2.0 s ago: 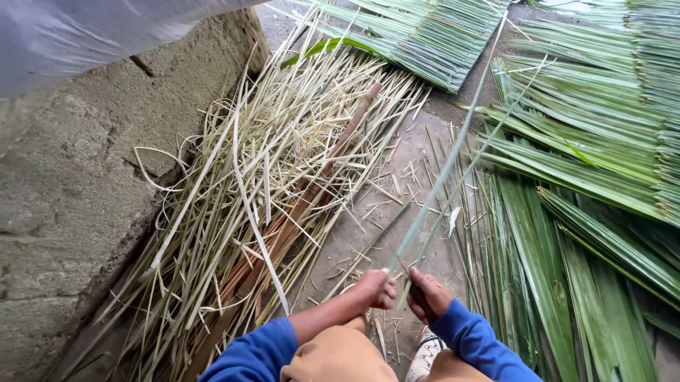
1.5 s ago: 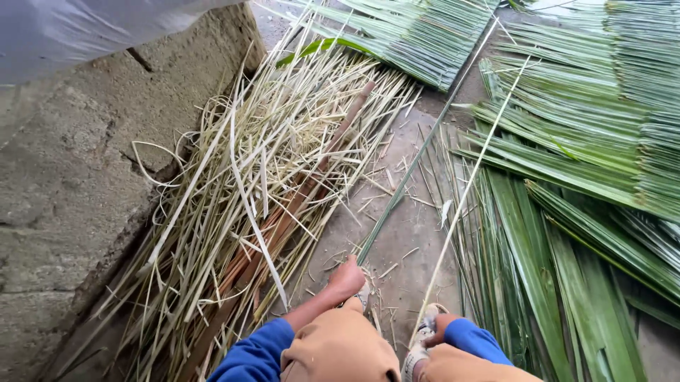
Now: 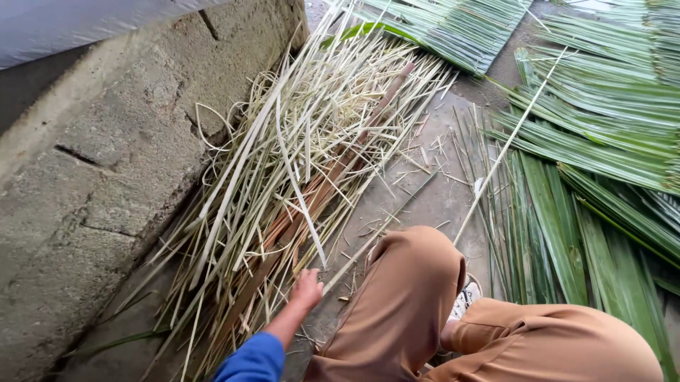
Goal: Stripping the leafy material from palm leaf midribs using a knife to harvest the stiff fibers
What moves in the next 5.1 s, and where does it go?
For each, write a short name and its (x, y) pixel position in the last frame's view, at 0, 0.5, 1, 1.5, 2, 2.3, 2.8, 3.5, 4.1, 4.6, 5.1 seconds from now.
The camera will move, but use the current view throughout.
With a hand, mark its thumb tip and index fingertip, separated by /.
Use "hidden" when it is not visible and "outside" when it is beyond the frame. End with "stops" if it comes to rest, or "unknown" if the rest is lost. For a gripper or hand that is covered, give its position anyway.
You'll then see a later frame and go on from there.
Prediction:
small knife with wooden handle: hidden hidden hidden (549, 149) (528, 121) (520, 128) (543, 123) (551, 115) (544, 112) (549, 107) (554, 102)
long green palm stalk with pale inner side: (372, 239) (371, 247) (367, 243) (416, 216) (412, 223) (421, 219) (425, 236) (435, 239) stops
left hand: (321, 285)/(318, 269) (336, 286)/(336, 283) (343, 261)/(346, 260) (348, 276)/(349, 270) (383, 223)/(392, 225) (480, 139)/(489, 143) (497, 144)/(504, 147) (506, 145)/(513, 152) stops

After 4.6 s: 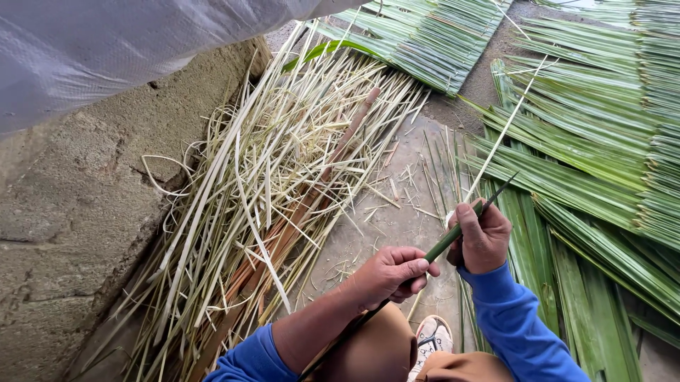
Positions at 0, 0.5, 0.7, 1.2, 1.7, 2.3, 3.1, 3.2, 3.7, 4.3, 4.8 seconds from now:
small knife with wooden handle: (478, 214) (485, 206) (486, 206) (482, 207) (466, 209) (478, 201) (450, 205) (449, 197) (430, 216) (450, 198) (413, 227)
long green palm stalk with pale inner side: (404, 280) (402, 279) (403, 279) (401, 279) (393, 274) (403, 266) (410, 241) (418, 225) (430, 212) (444, 201) (442, 194)
left hand: (428, 262)/(436, 270) (427, 262)/(434, 269) (426, 263)/(434, 275) (423, 262)/(430, 273) (421, 254)/(429, 261) (400, 264)/(409, 281) (393, 250)/(401, 268) (382, 258)/(389, 273) (397, 254)/(398, 268) (380, 265)/(384, 277) (397, 244)/(402, 257)
right hand: (462, 205)/(462, 224) (451, 205)/(463, 220) (456, 210)/(467, 221) (448, 231)/(463, 220) (432, 226)/(448, 229) (475, 186)/(457, 214) (433, 195)/(426, 221) (434, 190)/(429, 213) (412, 211)/(419, 223) (432, 190)/(430, 207) (397, 222)/(404, 235)

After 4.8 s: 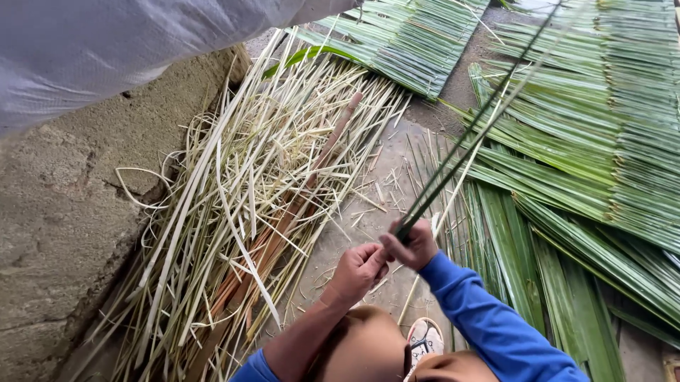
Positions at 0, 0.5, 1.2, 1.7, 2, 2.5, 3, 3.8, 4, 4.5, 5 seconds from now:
small knife with wooden handle: (403, 232) (412, 208) (416, 198) (397, 219) (435, 189) (390, 213) (433, 183) (383, 218) (400, 201) (442, 183) (407, 207)
long green palm stalk with pale inner side: (430, 198) (443, 163) (442, 160) (436, 170) (458, 157) (433, 162) (463, 149) (435, 144) (447, 143) (455, 173) (438, 164)
left hand: (388, 250)/(393, 263) (376, 264)/(377, 279) (362, 270)/(361, 289) (381, 246)/(380, 262) (369, 266)/(368, 282) (377, 239)/(380, 258) (355, 281)/(357, 292) (372, 243)/(372, 259) (368, 261)/(369, 263) (310, 340)/(305, 342) (332, 316)/(328, 326)
right hand: (387, 228)/(395, 240) (391, 209)/(411, 225) (398, 194)/(404, 216) (378, 216)/(395, 236) (417, 183)/(419, 204) (372, 222)/(390, 237) (414, 185)/(417, 203) (362, 227)/(378, 241) (382, 209)/(395, 224) (424, 183)/(430, 202) (388, 209)/(402, 224)

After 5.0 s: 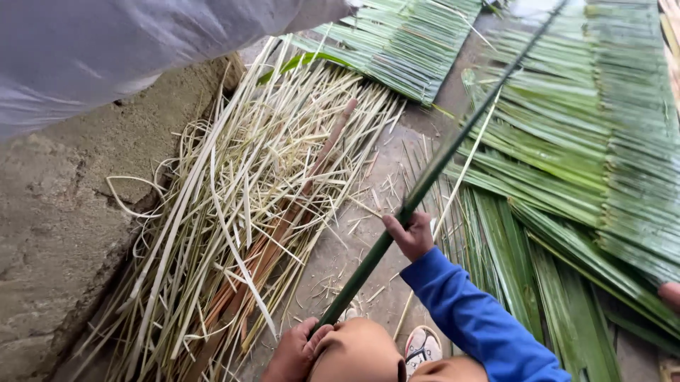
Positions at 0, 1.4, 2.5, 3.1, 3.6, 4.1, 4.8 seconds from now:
small knife with wooden handle: (405, 213) (387, 236) (359, 264) (358, 262) (362, 261) (367, 261) (369, 271)
long green palm stalk with pale inner side: (436, 170) (401, 186) (403, 179) (407, 179) (408, 174) (413, 163) (405, 176)
left hand: (331, 327)/(327, 337) (353, 289)/(344, 289) (349, 284)/(340, 290) (348, 279)/(340, 287) (353, 281)/(343, 284) (365, 263)/(348, 269) (374, 225)/(368, 230)
right hand: (386, 216)/(400, 231) (384, 239)/(388, 254) (361, 274)/(378, 280) (360, 272)/(374, 273) (362, 272)/(375, 273) (373, 268)/(382, 282) (367, 268)/(380, 288)

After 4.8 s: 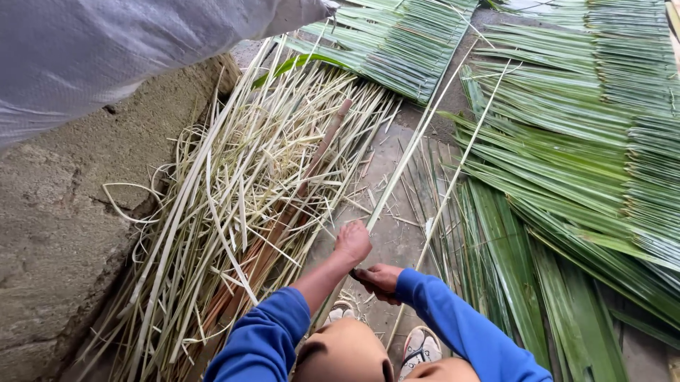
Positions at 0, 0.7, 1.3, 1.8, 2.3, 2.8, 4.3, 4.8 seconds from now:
small knife with wooden handle: (358, 274) (378, 292) (411, 230) (393, 224) (388, 237) (382, 300) (412, 302) hidden
long green palm stalk with pale inner side: (395, 178) (408, 148) (393, 156) (388, 163) (386, 164) (350, 159) (389, 176) (389, 169)
short pale palm offcut: hidden hidden hidden hidden hidden (378, 265) (377, 297) hidden
left hand: (365, 228)/(359, 233) (395, 184)/(394, 191) (394, 177)/(400, 186) (385, 181)/(398, 188) (387, 189)/(394, 198) (360, 178)/(369, 187) (370, 312)/(380, 299) (346, 286)/(343, 287)
right hand: (356, 272)/(369, 291) (381, 295)/(392, 309) (411, 235)/(405, 243) (394, 219)/(397, 238) (389, 235)/(397, 258) (378, 293)/(389, 305) (401, 289)/(407, 296) (405, 281)/(406, 286)

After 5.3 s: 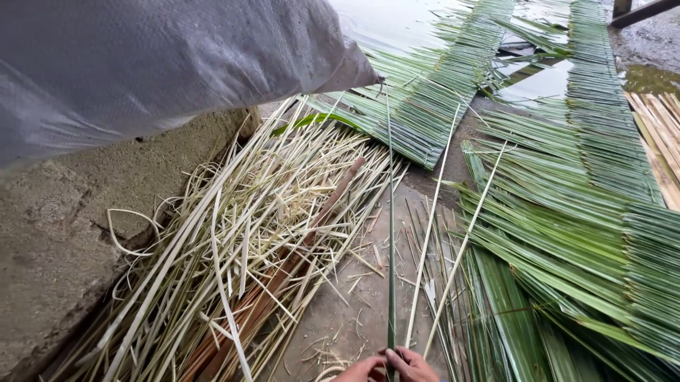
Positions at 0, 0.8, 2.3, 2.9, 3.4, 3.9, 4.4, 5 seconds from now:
small knife with wooden handle: hidden outside (408, 355) (429, 303) (416, 302) (413, 312) (401, 330) (428, 322)
long green palm stalk with pale inner side: (391, 233) (350, 234) (417, 247) (413, 284) (381, 300) (381, 307) (397, 293) (394, 324)
right hand: (388, 354)/(378, 354) (422, 373)/(413, 381) (389, 320)/(384, 316) (415, 277)/(413, 279) (406, 277)/(405, 280) (402, 280)/(395, 281) (393, 301)/(390, 305) (418, 294)/(414, 296)

